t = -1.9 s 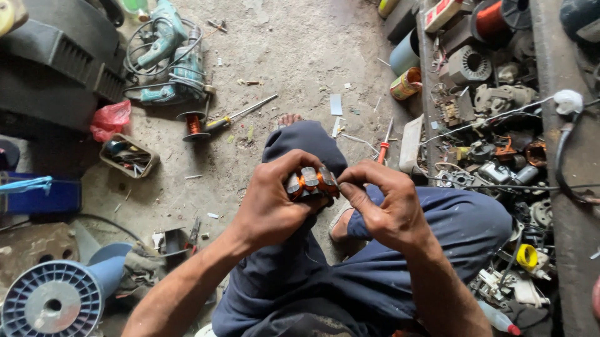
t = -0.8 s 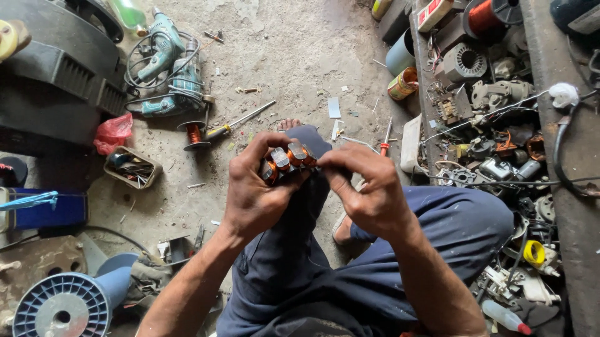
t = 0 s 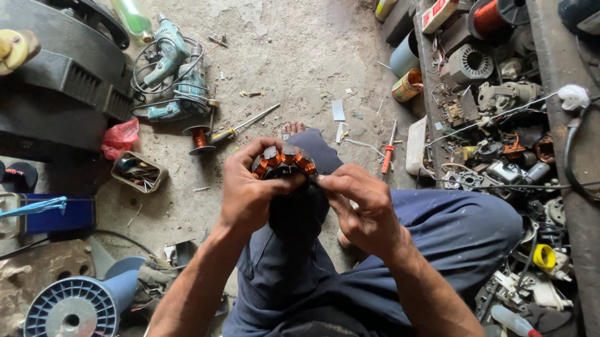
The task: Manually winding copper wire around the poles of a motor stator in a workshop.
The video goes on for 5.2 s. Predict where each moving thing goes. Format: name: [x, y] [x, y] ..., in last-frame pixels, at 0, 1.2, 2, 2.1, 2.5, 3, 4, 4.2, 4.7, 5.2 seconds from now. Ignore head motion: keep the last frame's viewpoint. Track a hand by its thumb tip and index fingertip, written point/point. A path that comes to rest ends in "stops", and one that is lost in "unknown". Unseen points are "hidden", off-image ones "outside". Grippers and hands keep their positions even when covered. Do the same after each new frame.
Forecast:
motor stator with copper coils: [283, 170] [297, 198] [286, 179] [285, 182] [295, 203] [298, 201] [296, 158] [296, 158] [287, 170] [289, 170]
thin copper wire strand: [316, 178] [324, 192] [316, 188] [319, 193] [330, 203] [325, 190] [323, 162] [324, 164] [329, 186] [328, 184]
left hand: [315, 181]/[295, 156] [312, 216]/[307, 187] [315, 191]/[297, 166] [313, 193]/[296, 167] [313, 214]/[312, 177] [318, 224]/[312, 192] [321, 165]/[306, 138] [319, 166]/[304, 137] [314, 185]/[296, 152] [318, 188]/[300, 156]
right hand: [325, 183]/[315, 181] [324, 184]/[323, 187] [324, 196]/[317, 193] [325, 197]/[316, 196] [328, 209]/[324, 207] [326, 184]/[325, 186] [336, 174]/[327, 167] [340, 176]/[328, 169] [334, 189]/[331, 180] [333, 187]/[330, 186]

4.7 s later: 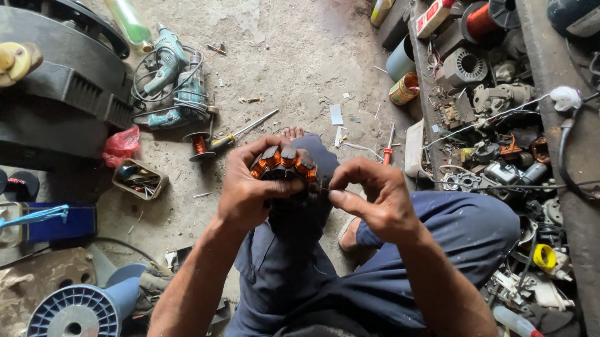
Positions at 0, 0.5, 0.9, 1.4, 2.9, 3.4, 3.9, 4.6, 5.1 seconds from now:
motor stator with copper coils: [285, 174] [288, 175] [286, 193] [290, 201] [292, 170] [286, 167] [282, 169] [288, 197] [292, 212]
thin copper wire strand: [327, 190] [326, 188] [326, 202] [324, 198] [319, 172] [315, 174] [312, 179] [323, 198] [329, 206]
left hand: [312, 189]/[295, 156] [316, 192]/[298, 161] [310, 214]/[302, 176] [314, 225]/[309, 192] [307, 172]/[295, 153] [314, 181]/[296, 146] [310, 175]/[289, 155] [289, 209]/[305, 178] [310, 224]/[315, 189]
right hand: [332, 193]/[329, 184] [331, 191]/[328, 190] [331, 206]/[331, 207] [321, 207]/[326, 208] [333, 186]/[321, 177] [327, 184]/[315, 178] [327, 183]/[312, 182] [312, 205]/[312, 206] [326, 216]/[332, 214]

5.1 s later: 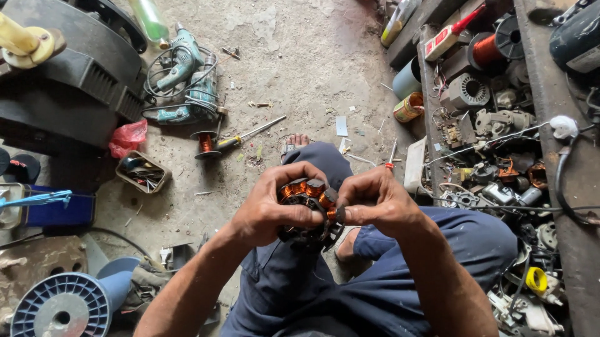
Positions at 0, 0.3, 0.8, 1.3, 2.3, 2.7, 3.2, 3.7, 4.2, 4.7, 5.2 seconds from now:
motor stator with copper coils: [307, 210] [306, 211] [305, 205] [307, 202] [314, 214] [318, 213] [310, 191] [305, 179] [300, 175] [293, 178] [298, 194]
thin copper wire strand: [341, 208] [339, 211] [334, 201] [335, 201] [342, 206] [341, 199] [336, 187] [330, 181] [327, 183] [323, 187] [326, 193]
left hand: [325, 222]/[330, 189] [323, 224]/[330, 195] [327, 206]/[322, 183] [323, 215]/[320, 185] [332, 234]/[330, 201] [325, 230]/[326, 201] [326, 205]/[323, 168] [324, 186]/[312, 158] [318, 186]/[308, 155] [324, 180]/[306, 162] [312, 190]/[315, 175]
right hand: [338, 217]/[343, 216] [333, 222]/[339, 220] [339, 205]/[335, 208] [337, 208]/[331, 210] [337, 214]/[338, 215] [345, 192]/[343, 197] [346, 193]/[334, 192] [338, 188]/[327, 186] [332, 187]/[325, 186] [331, 191]/[322, 191] [326, 200]/[325, 197]

